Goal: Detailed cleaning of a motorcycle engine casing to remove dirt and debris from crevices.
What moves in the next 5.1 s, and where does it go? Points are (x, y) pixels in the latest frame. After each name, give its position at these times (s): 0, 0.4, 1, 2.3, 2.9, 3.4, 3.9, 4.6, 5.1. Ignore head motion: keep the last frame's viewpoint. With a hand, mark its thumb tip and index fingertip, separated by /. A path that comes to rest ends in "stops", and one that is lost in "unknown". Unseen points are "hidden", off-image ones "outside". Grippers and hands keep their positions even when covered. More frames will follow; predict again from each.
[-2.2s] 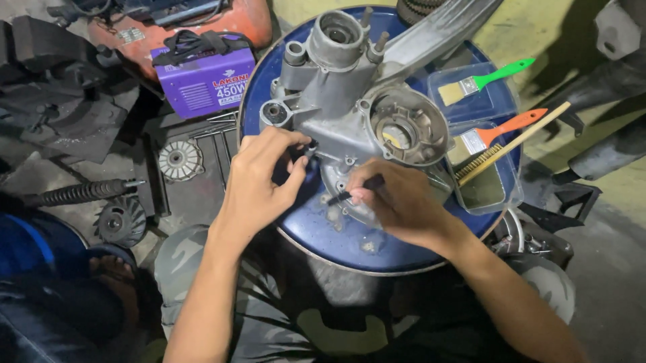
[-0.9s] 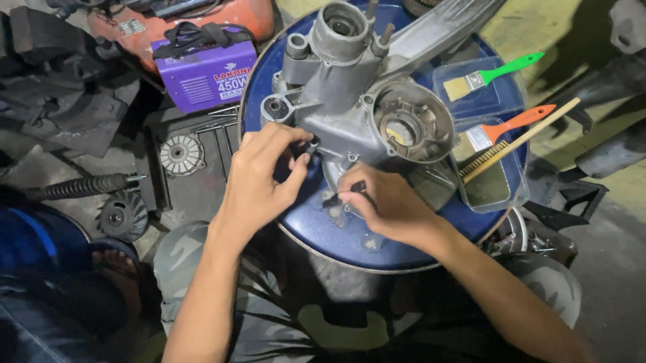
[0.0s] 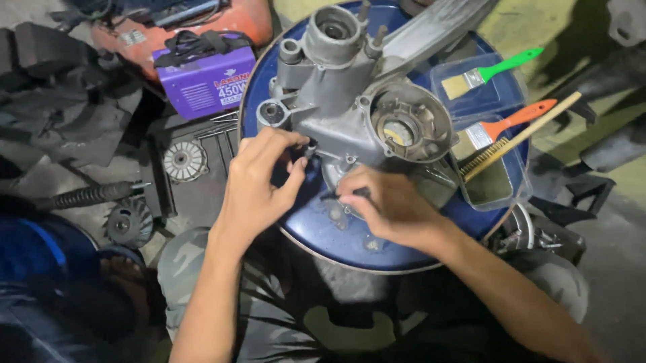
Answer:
small black toothbrush: (349, 194) (345, 197) (340, 204) (323, 163) (312, 186) (316, 171) (324, 159) (316, 169) (306, 166)
left hand: (303, 160)/(309, 145) (302, 159)/(308, 144) (302, 161)/(307, 146) (293, 159)/(304, 144) (269, 159)/(302, 143) (270, 159)/(303, 144) (269, 159)/(302, 151) (265, 157)/(288, 162) (277, 157)/(287, 167)
right hand: (343, 195)/(345, 197) (336, 196)/(339, 199) (332, 210)/(336, 211) (309, 172)/(312, 169) (300, 194)/(313, 198) (303, 180)/(314, 188) (314, 161)/(321, 165) (307, 174)/(307, 176) (299, 175)/(304, 170)

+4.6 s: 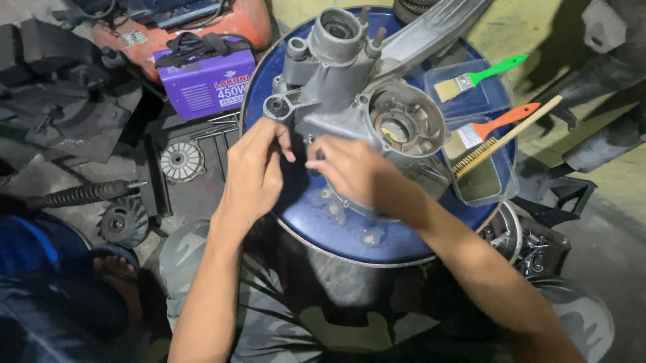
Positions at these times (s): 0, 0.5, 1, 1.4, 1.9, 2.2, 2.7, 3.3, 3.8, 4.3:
small black toothbrush: (318, 156) (308, 154) (303, 154) (309, 148) (305, 156) (302, 162) (311, 171) (373, 187) (370, 196) (375, 177)
left hand: (269, 146)/(291, 150) (280, 146)/(290, 155) (277, 150)/(285, 160) (275, 151)/(283, 162) (278, 152)/(284, 159) (278, 149)/(285, 160) (280, 145)/(287, 162) (308, 156)/(315, 164) (308, 155)/(315, 159) (300, 157)/(308, 158)
right hand: (309, 161)/(310, 163) (302, 163)/(306, 158) (301, 166)/(304, 157) (303, 158)/(310, 153) (304, 166)/(307, 155) (300, 171)/(305, 166) (307, 176)/(313, 176) (374, 185)/(377, 185) (420, 206)/(377, 194) (386, 182)/(379, 178)

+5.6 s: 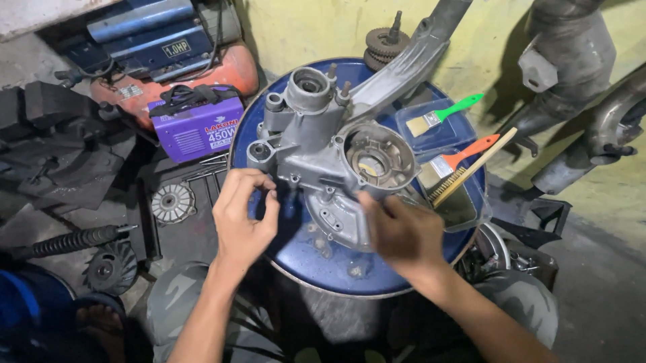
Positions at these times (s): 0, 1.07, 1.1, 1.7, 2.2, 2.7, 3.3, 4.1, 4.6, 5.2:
gray metal engine casing: (329, 150) (330, 152) (329, 151) (328, 151) (329, 153) (329, 151) (324, 139) stops
small black toothbrush: (363, 199) (343, 163) (347, 160) (326, 170) (346, 128) (345, 147) (437, 158) (490, 210) (490, 206) (496, 206)
left hand: (270, 188)/(274, 190) (267, 173)/(247, 143) (266, 173)/(248, 144) (260, 171)/(247, 144) (264, 171)/(246, 142) (270, 171)/(244, 140) (251, 125)/(239, 99) (311, 164)/(261, 106) (286, 135)/(231, 88) (266, 127)/(237, 97)
right hand: (362, 207)/(367, 210) (358, 169)/(348, 160) (365, 165)/(355, 156) (337, 174)/(324, 165) (361, 136)/(355, 125) (358, 155)/(350, 143) (446, 162)/(451, 159) (490, 211)/(483, 208) (488, 212)/(482, 209) (497, 210)/(498, 206)

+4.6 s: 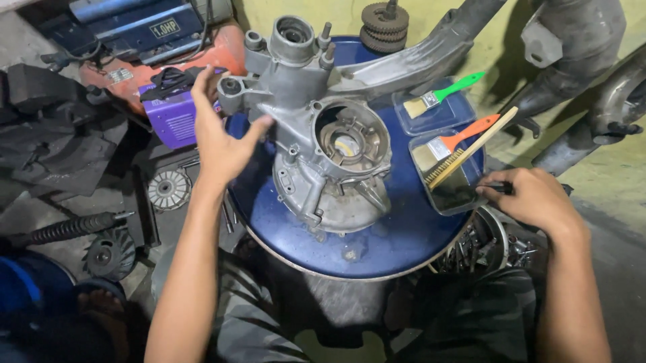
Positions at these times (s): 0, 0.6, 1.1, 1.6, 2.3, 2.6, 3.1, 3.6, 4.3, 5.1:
gray metal engine casing: (312, 116) (310, 115) (310, 117) (308, 114) (308, 114) (309, 116) (309, 116) (310, 122) (305, 132) (302, 124)
small black toothbrush: (487, 186) (493, 185) (488, 184) (482, 178) (488, 175) (501, 177) (494, 164) (347, 208) (349, 210) (343, 204)
left hand: (271, 115)/(212, 66) (252, 107)/(220, 75) (250, 118)/(217, 75) (270, 114)/(228, 69) (271, 112)/(225, 68) (269, 120)/(224, 74) (265, 128)/(220, 71) (273, 134)/(222, 89) (258, 134)/(220, 117) (248, 112)/(222, 91)
right hand: (484, 192)/(478, 188) (494, 189)/(494, 185) (505, 192)/(499, 183) (496, 185)/(494, 178) (498, 181)/(501, 176) (507, 182)/(521, 174) (505, 170)/(510, 163) (374, 215)/(350, 202) (376, 215)/(353, 205) (354, 217)/(337, 210)

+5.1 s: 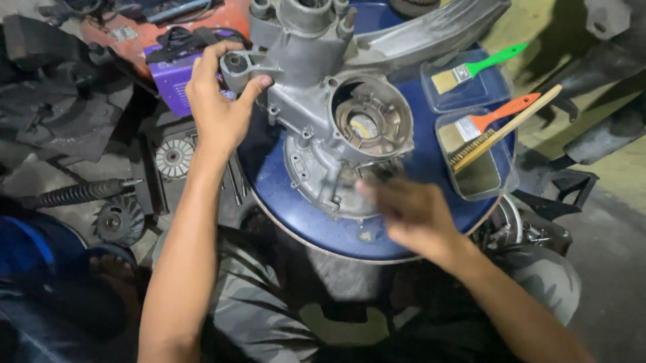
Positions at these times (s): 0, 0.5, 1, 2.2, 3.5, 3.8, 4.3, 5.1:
small black toothbrush: (365, 184) (349, 179) (350, 173) (353, 179) (337, 166) (345, 172) (334, 168) (334, 156)
right hand: (376, 199)/(360, 190) (376, 210)/(352, 181) (380, 216)/(354, 180) (373, 218)/(349, 181) (361, 209)/(334, 165) (366, 213)/(343, 175) (358, 199)/(331, 166) (360, 199)/(333, 157)

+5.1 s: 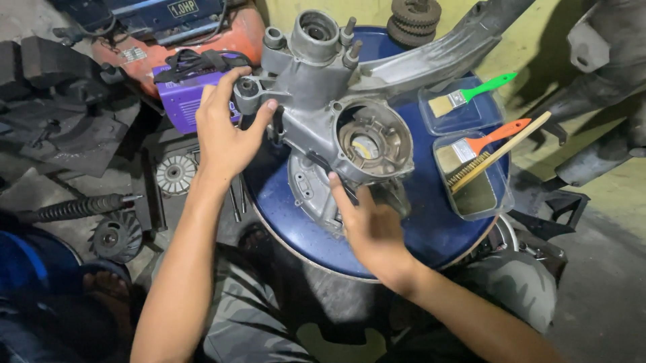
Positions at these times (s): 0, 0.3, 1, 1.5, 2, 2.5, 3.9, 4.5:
small black toothbrush: (336, 176) (333, 171) (323, 165) (326, 175) (320, 172) (333, 170) (322, 168) (342, 185)
right hand: (362, 219)/(336, 177) (351, 213)/(331, 175) (345, 193)/(321, 169) (343, 228)/(325, 185) (342, 217)/(319, 179) (355, 208)/(335, 171) (345, 210)/(323, 173) (362, 231)/(338, 189)

